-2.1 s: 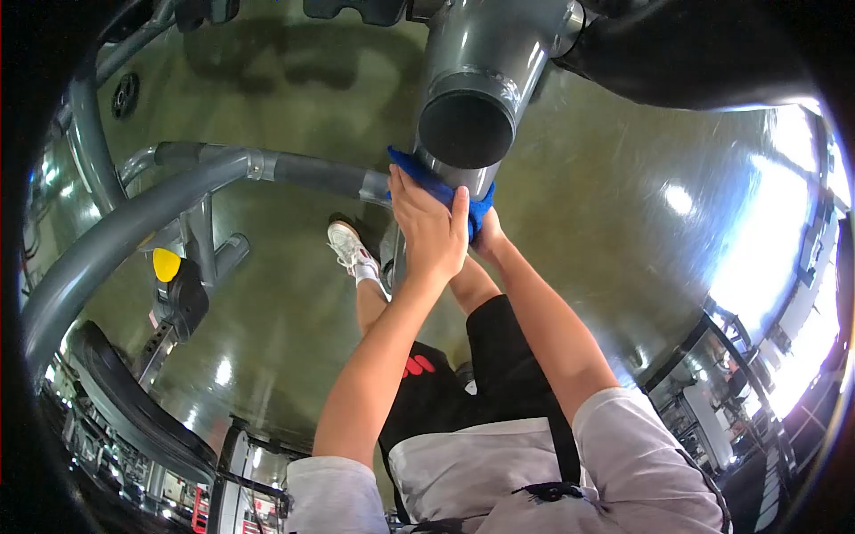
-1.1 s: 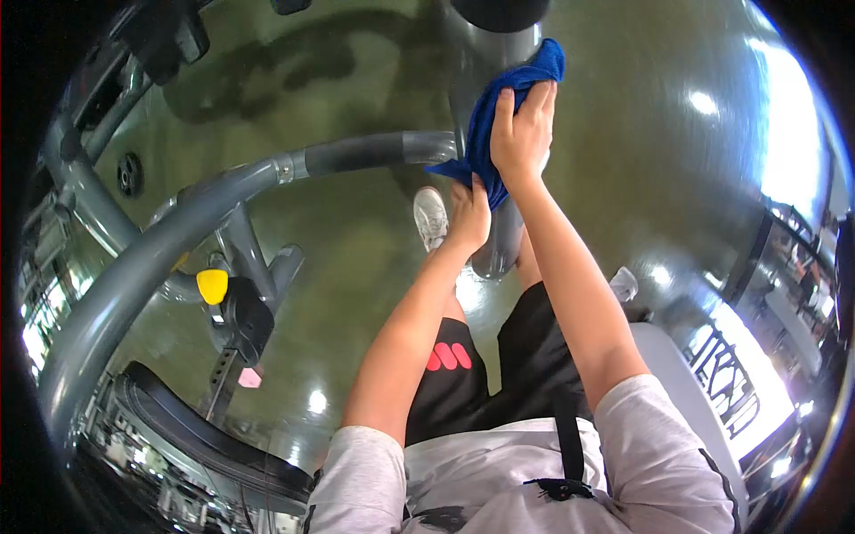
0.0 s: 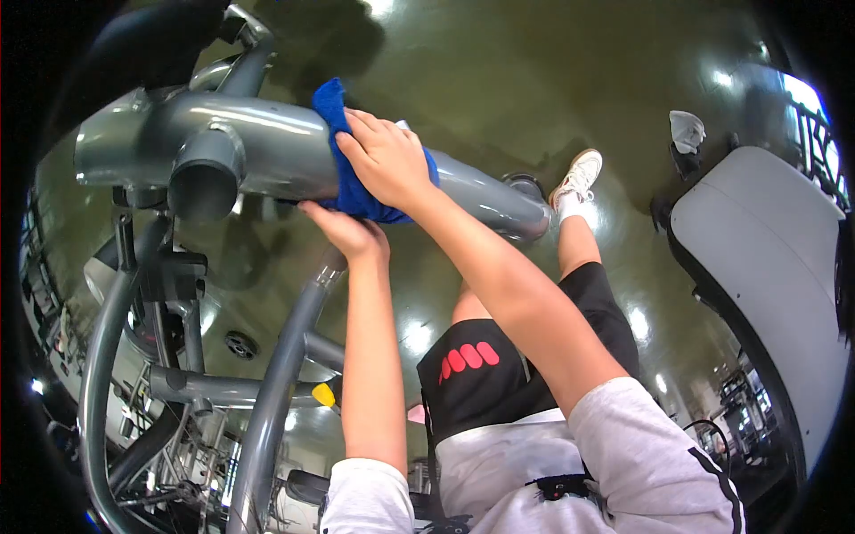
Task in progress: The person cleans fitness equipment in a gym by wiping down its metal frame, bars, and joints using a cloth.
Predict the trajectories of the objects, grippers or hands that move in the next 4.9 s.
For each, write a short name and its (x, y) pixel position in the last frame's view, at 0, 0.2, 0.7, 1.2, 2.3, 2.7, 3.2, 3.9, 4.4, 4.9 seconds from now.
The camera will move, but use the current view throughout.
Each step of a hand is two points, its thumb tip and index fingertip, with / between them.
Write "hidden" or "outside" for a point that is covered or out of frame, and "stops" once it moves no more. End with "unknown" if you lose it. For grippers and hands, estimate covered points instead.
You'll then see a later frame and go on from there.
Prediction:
blue cleaning cloth: (358, 171) (364, 177) (459, 204) (508, 222) (505, 198) (529, 224) (510, 206) (439, 201) (509, 229) (486, 202)
left hand: (298, 203)/(321, 165) (306, 204)/(328, 169) (401, 212)/(423, 191) (457, 238)/(474, 224) (479, 213)/(481, 208) (514, 231)/(512, 227) (477, 244)/(461, 222) (389, 203)/(391, 200) (502, 255)/(478, 238) (453, 233)/(441, 233)
right hand: (340, 139)/(344, 114) (346, 129)/(350, 114) (472, 169)/(473, 170) (511, 214)/(515, 200) (502, 212)/(501, 193) (531, 220)/(533, 209) (486, 217)/(498, 191) (440, 152)/(435, 145) (511, 195)/(512, 186) (469, 203)/(480, 171)

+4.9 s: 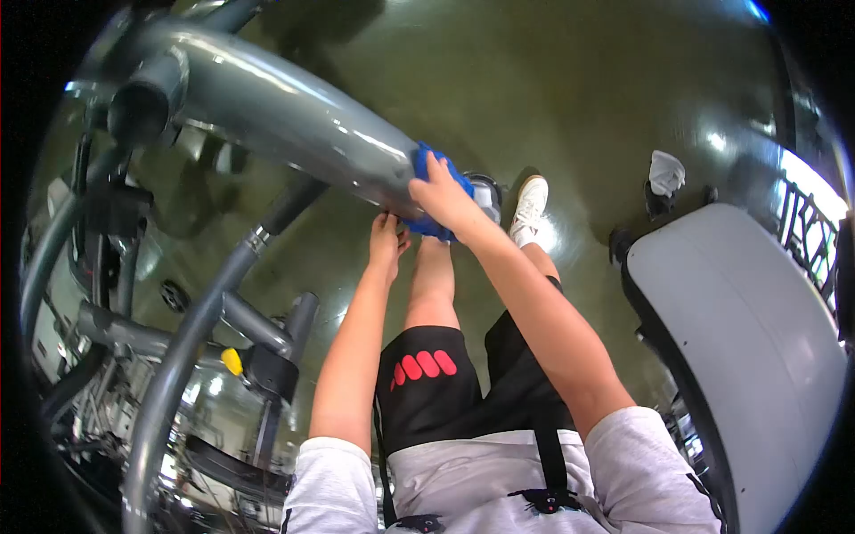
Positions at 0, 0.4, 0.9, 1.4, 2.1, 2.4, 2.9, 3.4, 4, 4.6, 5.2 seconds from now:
blue cleaning cloth: (433, 190) (411, 192) (455, 225) (476, 236) (457, 231) (468, 239) (445, 262) (549, 333) (836, 267) hidden hidden
left hand: (392, 216)/(381, 214) (395, 218)/(416, 195) (439, 232)/(421, 222) (463, 244)/(468, 233) (448, 240)/(424, 225) (457, 252)/(452, 237) (449, 279)/(447, 272) (523, 368)/(505, 353) (798, 308)/(792, 304) unknown
right hand: (410, 182)/(433, 154) (410, 211)/(400, 142) (459, 235)/(473, 183) (484, 243)/(497, 226) (470, 239)/(487, 229) (461, 253)/(479, 231) (462, 292)/(456, 258) (591, 338)/(597, 308) unknown

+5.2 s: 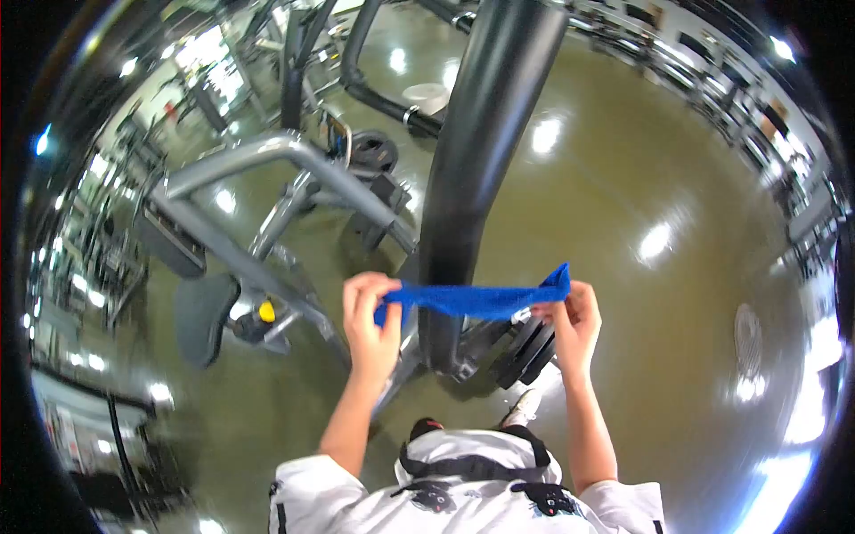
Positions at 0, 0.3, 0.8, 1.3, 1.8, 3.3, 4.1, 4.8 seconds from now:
blue cleaning cloth: (474, 299) (547, 165) (535, 5) (514, 121) (468, 234) (466, 237) (443, 355) (510, 384)
left hand: (393, 305)/(394, 290) (466, 150)/(448, 127) (512, 25)/(484, 2) (501, 124)/(457, 78) (473, 233)/(421, 207) (444, 228)/(414, 203) (434, 349)/(416, 321) (456, 377)/(464, 370)
right hand: (555, 296)/(556, 289) (624, 168)/(623, 160) (537, 15)/outside (522, 123)/(540, 91) (486, 231)/(491, 201) (470, 256)/(491, 204) (457, 361)/(464, 335) (548, 390)/(549, 386)

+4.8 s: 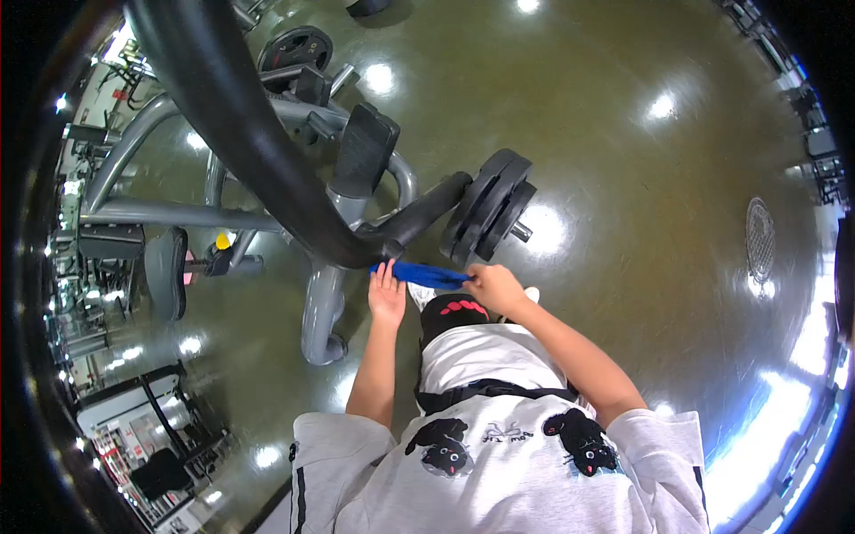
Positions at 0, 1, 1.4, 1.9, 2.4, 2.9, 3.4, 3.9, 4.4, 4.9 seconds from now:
blue cleaning cloth: (427, 275) (480, 276) (507, 265) (649, 182) (661, 111) (598, 77) (588, 41) (557, 46) (519, 66) (492, 89)
left hand: (371, 272)/(383, 261) (451, 303)/(444, 295) (474, 280)/(464, 275) (625, 193)/(617, 194) (637, 103)/(631, 108) (579, 88)/(572, 95) (605, 54)/(589, 49) (578, 28)/(558, 21) (548, 30)/(520, 27) (507, 27)/(480, 33)
right hand: (467, 284)/(470, 279) (529, 256)/(530, 249) (554, 252)/(551, 244) (663, 158)/(663, 157) (671, 94)/(670, 95) (628, 67)/(621, 66) (594, 51)/(590, 52) (561, 48)/(551, 57) (498, 43)/(510, 72) (452, 91)/(476, 109)

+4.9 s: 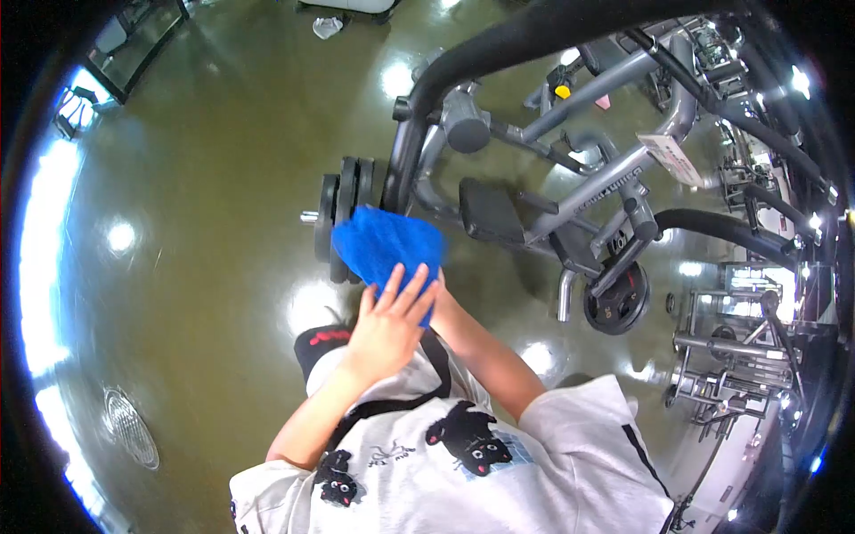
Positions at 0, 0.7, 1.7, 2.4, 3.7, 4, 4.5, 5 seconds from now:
blue cleaning cloth: (390, 254) (448, 268) (584, 310) (595, 272) (634, 180) (636, 169) (627, 172) (584, 203)
left hand: (416, 329)/(434, 282) (439, 335)/(477, 304) (575, 317)/(579, 310) (591, 250)/(590, 244) (629, 156)/(622, 152) (634, 149)/(625, 135) (624, 176)/(613, 155) (578, 205)/(571, 188)
right hand: (432, 252)/(400, 254) (450, 269)/(430, 248) (592, 309)/(586, 293) (601, 291)/(603, 286) (647, 190)/(648, 185) (658, 172)/(655, 170) (627, 181)/(624, 184) (581, 211)/(583, 207)

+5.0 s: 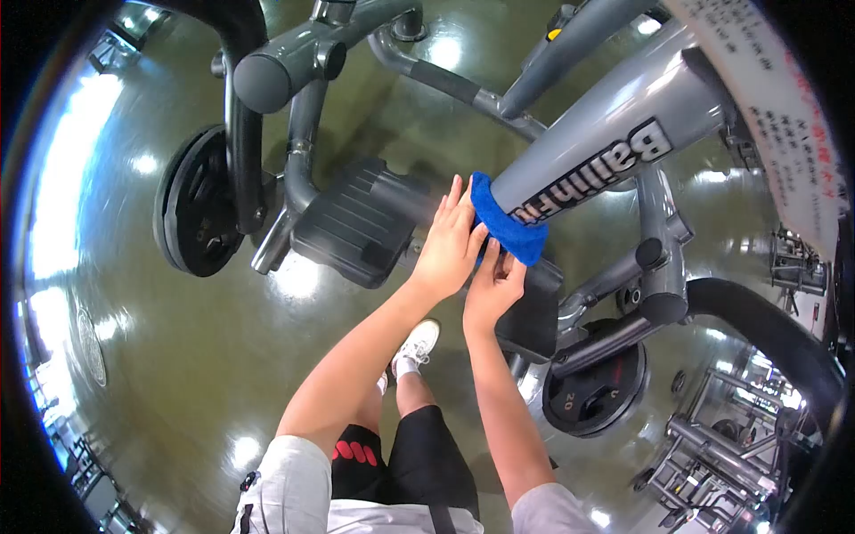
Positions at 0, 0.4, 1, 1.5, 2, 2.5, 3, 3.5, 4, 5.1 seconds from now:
blue cleaning cloth: (508, 224) (572, 184) (641, 135) (527, 208) (597, 170) (671, 121) (583, 165) (547, 189) (513, 237) (373, 285)
left hand: (486, 226)/(479, 185) (536, 177)/(536, 152) (618, 169)/(576, 74) (523, 228)/(487, 163) (606, 192)/(597, 120) (667, 193)/(666, 110) (609, 218)/(633, 178) (552, 238)/(568, 214) (510, 288)/(485, 228) (378, 307)/(364, 275)
right hand: (496, 241)/(508, 234) (575, 200)/(587, 196) (655, 165)/(684, 144) (521, 220)/(549, 203) (578, 223)/(642, 181) (709, 155)/(673, 117) (595, 132)/(539, 122) (545, 174)/(504, 158) (535, 221)/(514, 207) (384, 305)/(398, 274)

